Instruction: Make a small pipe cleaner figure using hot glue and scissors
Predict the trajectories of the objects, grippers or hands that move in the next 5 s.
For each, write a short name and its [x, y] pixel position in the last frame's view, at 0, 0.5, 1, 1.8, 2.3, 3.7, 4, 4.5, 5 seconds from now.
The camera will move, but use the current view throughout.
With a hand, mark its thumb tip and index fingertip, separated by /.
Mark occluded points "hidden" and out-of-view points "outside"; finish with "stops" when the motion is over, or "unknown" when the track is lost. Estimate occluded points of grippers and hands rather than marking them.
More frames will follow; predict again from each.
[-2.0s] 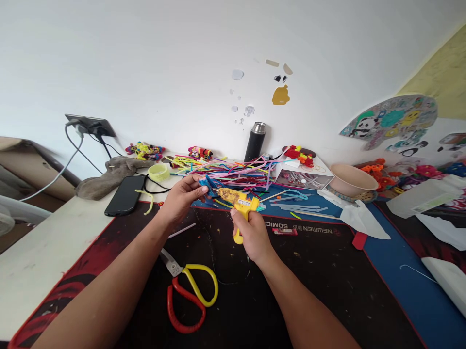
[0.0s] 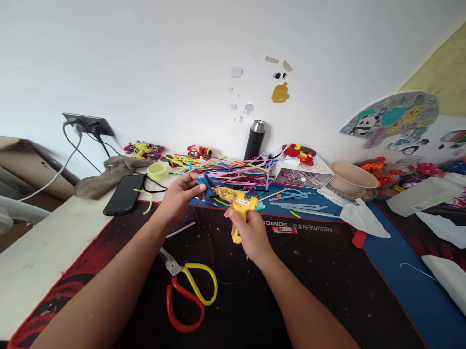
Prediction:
yellow hot glue gun: [239, 204] [240, 203] [241, 203] [241, 202] [240, 203] [236, 224] [236, 225] [238, 234] [238, 234]
blue multicolored pipe cleaner figure body: [202, 182] [206, 186] [208, 189] [207, 186] [204, 184] [193, 176] [192, 173] [179, 168] [192, 176]
left hand: [208, 186]/[202, 184] [213, 191]/[205, 188] [216, 195]/[208, 188] [214, 192]/[206, 187] [211, 190]/[203, 186] [200, 177]/[192, 178] [198, 177]/[191, 177] [178, 166]/[175, 172] [192, 174]/[189, 178]
right hand: [227, 208]/[226, 220] [229, 207]/[231, 222] [230, 207]/[235, 226] [228, 208]/[235, 225] [228, 209]/[235, 227] [230, 219]/[228, 237] [230, 216]/[227, 238] [259, 218]/[262, 225] [260, 210]/[258, 207]

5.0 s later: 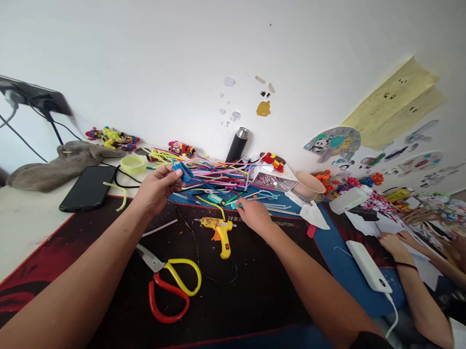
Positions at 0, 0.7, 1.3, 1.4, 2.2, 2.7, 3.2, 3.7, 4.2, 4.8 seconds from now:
blue multicolored pipe cleaner figure body: [182, 173] [198, 184] [202, 188] [202, 188] [202, 187] [201, 187] [207, 193] [214, 197] [215, 201] [217, 203]
folded turquoise pipe cleaner piece: [236, 205] [219, 196] [208, 191] [207, 192] [205, 191] [204, 191] [205, 195] [211, 195] [209, 197] [212, 201]
left hand: [184, 171]/[177, 174] [203, 186]/[192, 183] [207, 193]/[200, 188] [208, 193]/[201, 188] [209, 192]/[199, 187] [208, 193]/[200, 187] [212, 196]/[206, 193] [221, 204]/[219, 196] [221, 203]/[213, 192] [225, 205]/[212, 196]
right hand: [239, 209]/[237, 206] [221, 193]/[221, 197] [209, 188]/[211, 193] [209, 188]/[210, 193] [208, 189]/[208, 193] [206, 188]/[210, 194] [207, 193]/[208, 191] [213, 193]/[213, 193] [216, 190]/[212, 192] [217, 189]/[215, 198]

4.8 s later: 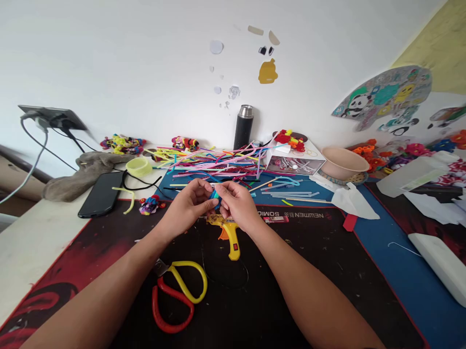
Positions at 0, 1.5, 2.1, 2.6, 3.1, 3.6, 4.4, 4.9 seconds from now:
blue multicolored pipe cleaner figure body: [216, 200] [215, 196] [220, 191] [220, 191] [220, 192] [219, 193] [216, 195] [214, 199]
left hand: [224, 202]/[210, 191] [214, 200]/[216, 187] [203, 187]/[194, 190] [204, 188]/[193, 191] [173, 167]/[168, 183] [155, 168]/[144, 163] [215, 192]/[212, 191] [218, 193]/[210, 196]
right hand: [212, 184]/[216, 193] [219, 179]/[221, 190] [224, 175]/[229, 187] [223, 175]/[229, 187] [223, 175]/[228, 186] [221, 177]/[226, 187] [217, 181]/[221, 190] [215, 183]/[219, 192]

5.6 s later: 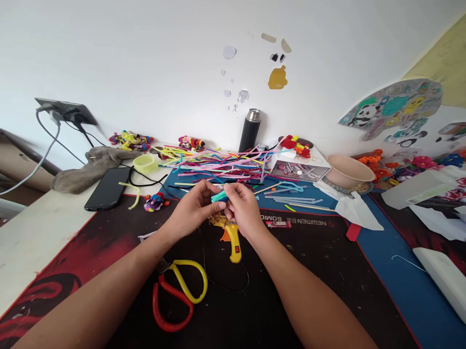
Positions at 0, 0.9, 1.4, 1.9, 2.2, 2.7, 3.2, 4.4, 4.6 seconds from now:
blue multicolored pipe cleaner figure body: [220, 199] [218, 192] [217, 192] [217, 193] [218, 192] [217, 191] [215, 190] [212, 192] [214, 195]
folded turquoise pipe cleaner piece: [218, 197] [219, 187] [216, 188] [214, 191] [217, 189] [217, 188] [219, 192] [215, 193] [212, 194]
left hand: [229, 205]/[218, 195] [217, 188]/[211, 192] [214, 185]/[217, 190] [220, 192]/[212, 192] [215, 187]/[213, 192] [220, 196]/[209, 190] [211, 185]/[205, 184] [212, 185]/[213, 186] [217, 196]/[216, 185]
right hand: [223, 182]/[228, 195] [233, 175]/[224, 188] [222, 183]/[224, 192] [222, 183]/[226, 194] [223, 182]/[228, 195] [223, 181]/[221, 186] [219, 185]/[221, 189] [218, 188]/[215, 189] [217, 189]/[213, 189]

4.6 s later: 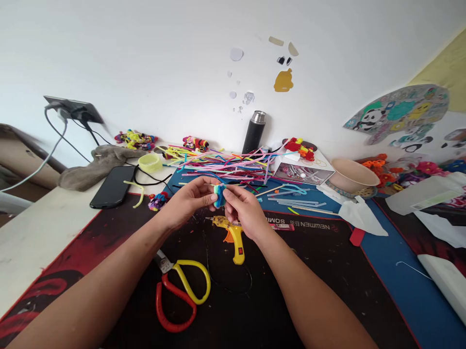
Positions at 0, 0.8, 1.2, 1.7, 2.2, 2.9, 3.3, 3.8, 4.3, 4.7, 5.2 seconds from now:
blue multicolored pipe cleaner figure body: [219, 196] [218, 196] [216, 192] [217, 191] [218, 190] [224, 186] [222, 186] [220, 189] [216, 191] [224, 185] [218, 189]
folded turquoise pipe cleaner piece: [217, 195] [217, 196] [213, 196] [213, 195] [214, 190] [228, 186] [226, 185] [222, 189] [218, 191] [222, 184] [220, 188]
left hand: [223, 197]/[221, 186] [225, 195]/[219, 190] [219, 186]/[217, 186] [218, 185]/[215, 187] [220, 188]/[217, 188] [212, 180]/[218, 185] [211, 180]/[217, 184] [220, 190]/[221, 187] [220, 190]/[211, 189] [208, 176]/[214, 184] [214, 183]/[215, 188]
right hand: [223, 190]/[217, 190] [218, 192]/[218, 191] [216, 194]/[216, 191] [212, 199]/[215, 195] [211, 200]/[218, 194] [223, 188]/[223, 194] [225, 188]/[229, 201] [215, 196]/[218, 193] [211, 198]/[216, 192] [228, 185]/[235, 200] [217, 193]/[220, 194]

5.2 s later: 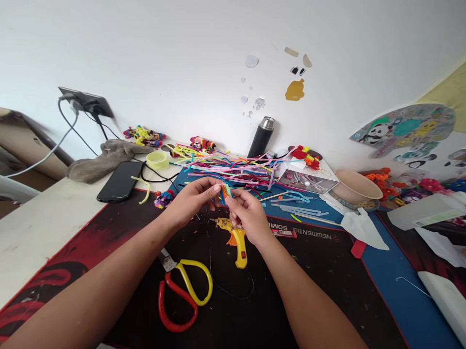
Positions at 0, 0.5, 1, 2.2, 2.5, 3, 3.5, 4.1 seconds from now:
left hand: [224, 186]/[223, 190] [228, 195]/[226, 187] [228, 198]/[227, 187] [222, 195]/[223, 188] [226, 196]/[218, 192] [225, 192]/[222, 190] [229, 192]/[227, 192] [230, 191]/[229, 191]
right hand: [226, 196]/[227, 196] [226, 195]/[226, 194] [225, 195]/[226, 195] [231, 193]/[235, 211] [228, 194]/[229, 209] [221, 199]/[222, 203] stops

